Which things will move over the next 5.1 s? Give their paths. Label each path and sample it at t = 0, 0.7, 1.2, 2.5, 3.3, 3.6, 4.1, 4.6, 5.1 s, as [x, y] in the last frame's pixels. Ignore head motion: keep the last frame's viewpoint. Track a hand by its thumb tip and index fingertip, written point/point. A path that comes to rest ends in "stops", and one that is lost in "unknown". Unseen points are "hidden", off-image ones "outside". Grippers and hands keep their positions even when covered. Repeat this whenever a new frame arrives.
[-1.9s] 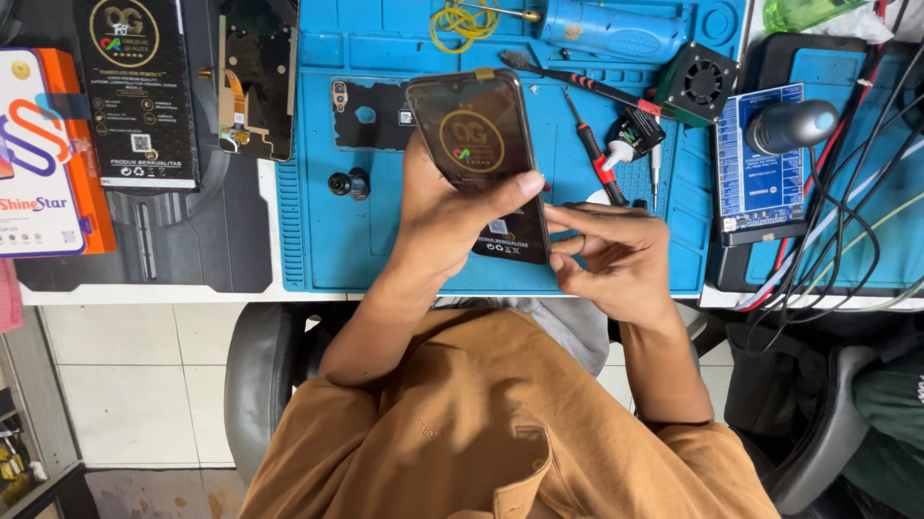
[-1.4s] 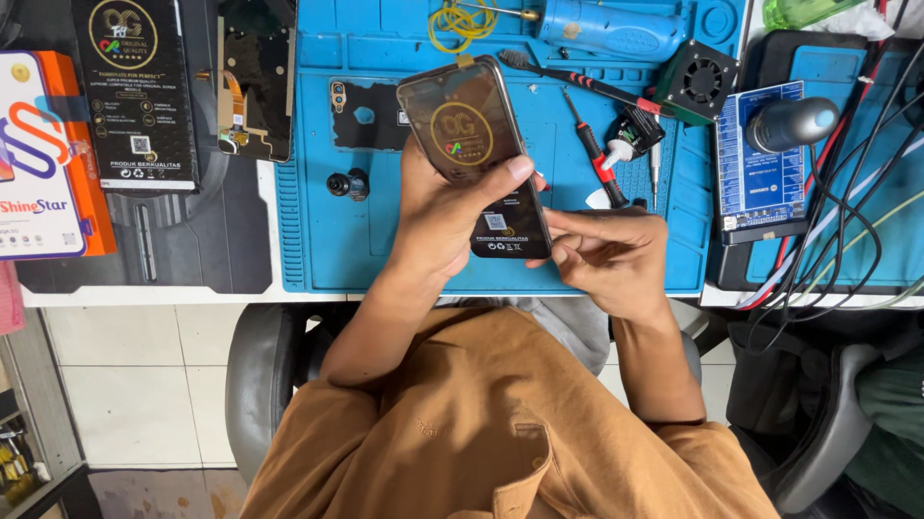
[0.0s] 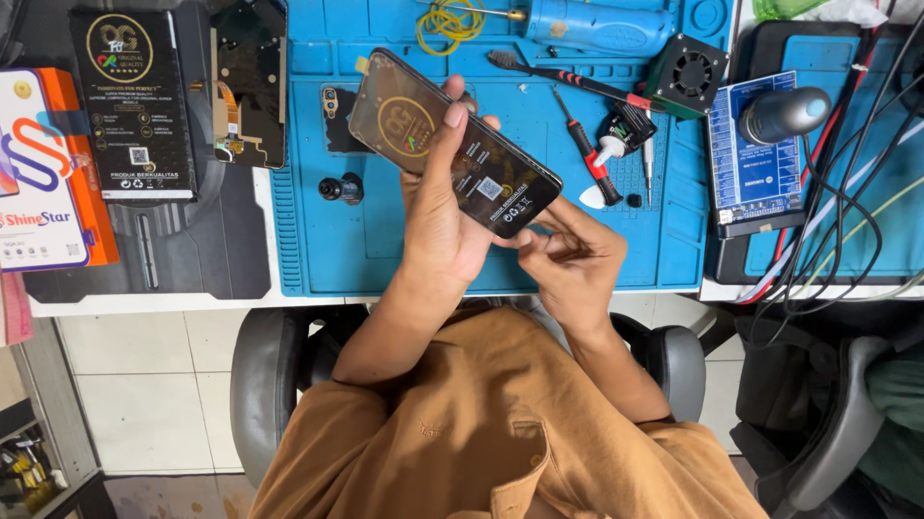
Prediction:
smartphone body with screen: [453, 143] [484, 177] [506, 244] [518, 219] [489, 197] [476, 191] [483, 165] [479, 165] [469, 155]
black phone back housing: hidden hidden hidden hidden hidden hidden hidden [522, 159] [506, 137]
left hand: [457, 118]/[453, 84] [345, 206]/[447, 96] [522, 306]/[501, 148] [545, 275]/[520, 185] [530, 256]/[502, 154] [517, 237]/[457, 130] [534, 212]/[446, 101] [526, 209]/[451, 101] [488, 188]/[453, 95]
right hand: [523, 230]/[532, 180] [587, 235]/[600, 162] [617, 226]/[601, 179] [572, 214]/[579, 169] [528, 241]/[535, 174] [526, 243]/[530, 194] [538, 269]/[543, 223] [540, 271]/[553, 210] [552, 245]/[564, 184]

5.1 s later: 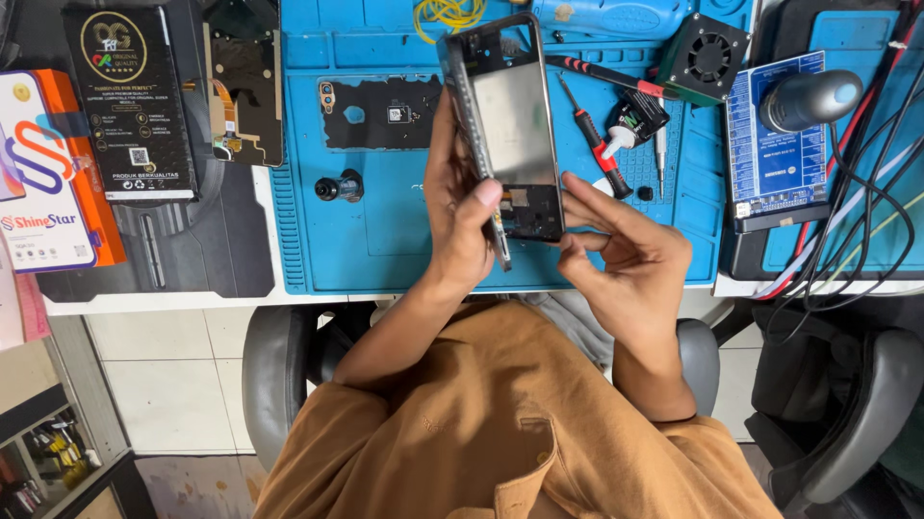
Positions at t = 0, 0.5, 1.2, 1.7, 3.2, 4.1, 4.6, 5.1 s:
smartphone body with screen: [474, 150] [439, 159] [382, 161] [429, 173] [500, 182] [499, 191] [500, 198] [505, 199]
black phone back housing: [513, 130] [513, 119] [532, 123] [523, 170] [457, 131] [514, 166] stops
left hand: [494, 185]/[457, 86] [425, 183]/[459, 105] [348, 195]/[405, 80] [359, 207]/[493, 100] [416, 196]/[584, 117] [442, 241]/[531, 101] [455, 254]/[519, 102] [484, 243]/[497, 109]
right hand: [562, 242]/[574, 178] [580, 225]/[591, 172] [606, 208]/[610, 161] [601, 225]/[602, 167] [603, 225]/[608, 189] [601, 223]/[607, 181] [599, 213]/[609, 177] [644, 171]/[657, 143]

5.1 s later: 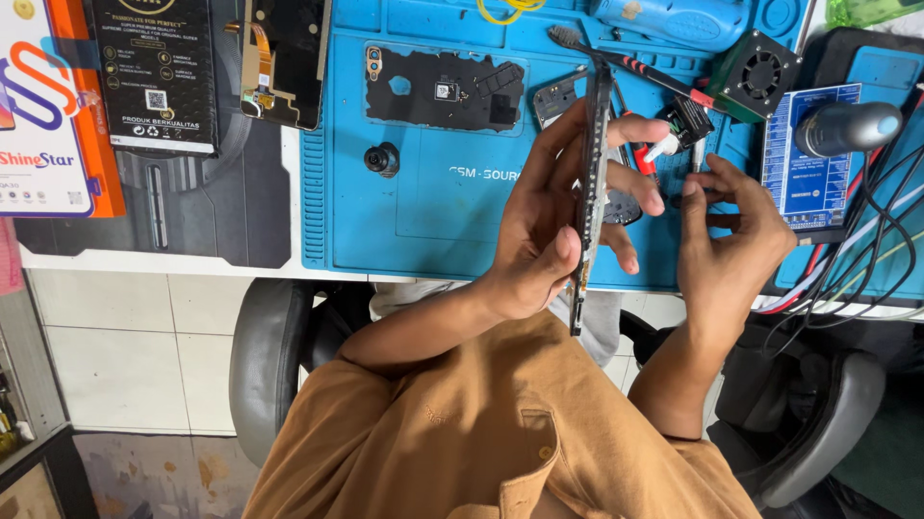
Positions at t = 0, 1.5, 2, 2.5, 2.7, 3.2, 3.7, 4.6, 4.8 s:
smartphone body with screen: [592, 195] [569, 178] [535, 161] [537, 151] [543, 149] [566, 158] [574, 163] [589, 173] [591, 172]
black and red toothbrush: [640, 69] [653, 74] [689, 63] [735, 49] [756, 42] [687, 191] [676, 212] [675, 241] [705, 207]
left hand: [573, 239]/[587, 98] [572, 201]/[563, 104] [528, 180]/[538, 90] [528, 171]/[534, 79] [535, 167]/[542, 75] [560, 179]/[570, 86] [562, 181]/[582, 88] [583, 198]/[598, 106] [583, 194]/[597, 105]
right hand: [692, 182]/[712, 155] [708, 114]/[711, 86] [808, 48]/[793, 26] unknown

